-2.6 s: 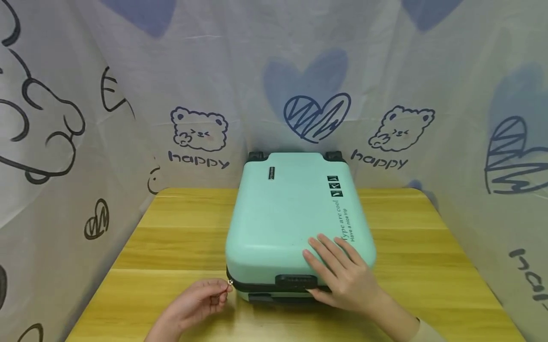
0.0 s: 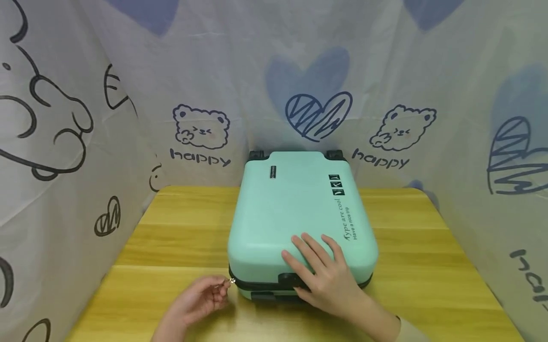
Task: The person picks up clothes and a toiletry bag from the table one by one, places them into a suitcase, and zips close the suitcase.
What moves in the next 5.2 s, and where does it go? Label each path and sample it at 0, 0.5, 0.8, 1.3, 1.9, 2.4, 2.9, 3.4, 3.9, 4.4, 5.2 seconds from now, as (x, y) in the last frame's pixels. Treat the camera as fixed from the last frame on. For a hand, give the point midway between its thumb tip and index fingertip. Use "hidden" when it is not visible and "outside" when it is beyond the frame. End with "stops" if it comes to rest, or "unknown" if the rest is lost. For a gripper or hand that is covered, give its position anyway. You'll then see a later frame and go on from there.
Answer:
mint green hard-shell suitcase: (301, 223) (301, 223) (301, 223) (301, 223) (301, 223) (305, 227) (310, 233) (306, 234) (305, 233) (300, 228) (296, 219)
left hand: (227, 277) (227, 236) (235, 208) (255, 179) (259, 163) (256, 166) (246, 183) (234, 197) (231, 203) (231, 212) (238, 221)
right hand: (286, 266) (286, 267) (286, 267) (286, 267) (282, 267) (292, 264) (326, 248) (348, 236) (349, 260) (359, 233) (341, 244)

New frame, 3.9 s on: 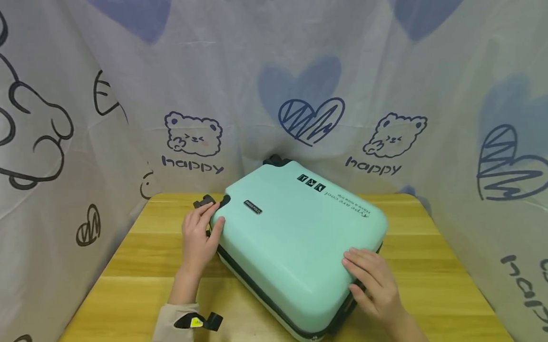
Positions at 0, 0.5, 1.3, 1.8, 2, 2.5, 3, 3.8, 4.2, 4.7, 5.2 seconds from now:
mint green hard-shell suitcase: (296, 241) (292, 235) (288, 226) (285, 217) stops
left hand: (222, 210) (222, 219) (228, 228) (233, 228) (236, 225) (241, 224) stops
right hand: (340, 269) (351, 241) (333, 252) (341, 234) (341, 233) (351, 228) (355, 251) (352, 262) (353, 263) (343, 264) (338, 264)

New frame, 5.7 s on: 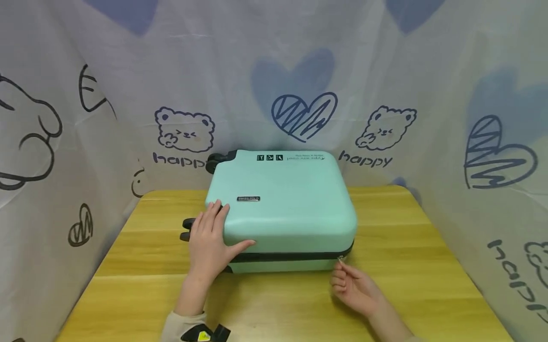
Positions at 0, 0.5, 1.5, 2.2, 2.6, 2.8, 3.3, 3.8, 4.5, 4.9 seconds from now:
left hand: (242, 221) (241, 221) (213, 231) (213, 231) (212, 230) (213, 230) (213, 229) (229, 225) (233, 225) (234, 226)
right hand: (337, 259) (337, 259) (336, 260) (335, 259) (334, 259) (325, 260) (304, 262) (302, 261) (299, 263) (297, 263)

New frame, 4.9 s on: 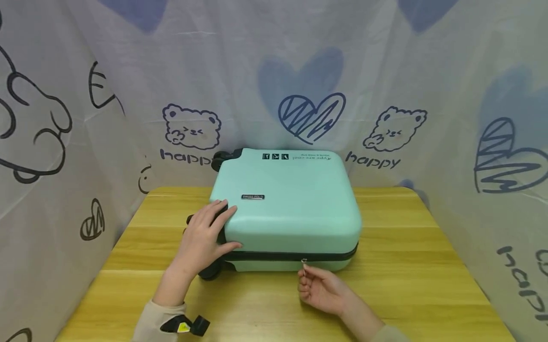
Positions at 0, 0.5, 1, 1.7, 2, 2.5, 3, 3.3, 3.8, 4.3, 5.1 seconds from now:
left hand: (238, 225) (239, 225) (239, 226) (224, 225) (220, 228) (222, 226) (222, 227) (223, 229) (221, 229) (217, 254) (247, 264)
right hand: (300, 263) (297, 263) (289, 263) (278, 264) (279, 265) (271, 264) (261, 264) (256, 266) (244, 273) (262, 275) (309, 232)

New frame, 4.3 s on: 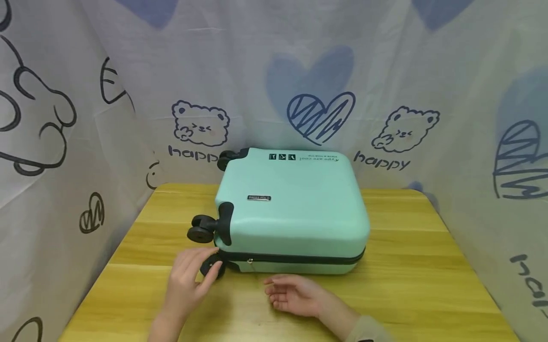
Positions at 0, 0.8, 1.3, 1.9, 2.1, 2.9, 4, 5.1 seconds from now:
left hand: (222, 251) (252, 263) (255, 263) (247, 261) (246, 261) (246, 262) (239, 262) (218, 255)
right hand: (267, 274) (315, 232) (319, 222) (318, 222) unknown

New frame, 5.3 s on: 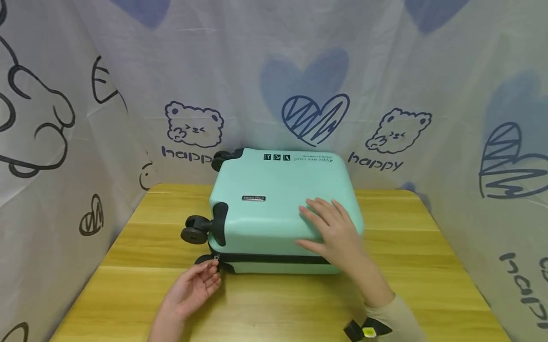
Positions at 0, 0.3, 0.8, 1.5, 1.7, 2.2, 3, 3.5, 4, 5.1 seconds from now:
left hand: (213, 258) (215, 260) (215, 260) (210, 258) (207, 256) (205, 254) (201, 248) (191, 241) (182, 199) (234, 164)
right hand: (294, 223) (257, 220) (218, 226) (216, 228) (216, 229) (216, 230) (215, 231) (225, 228) (275, 220) (303, 221)

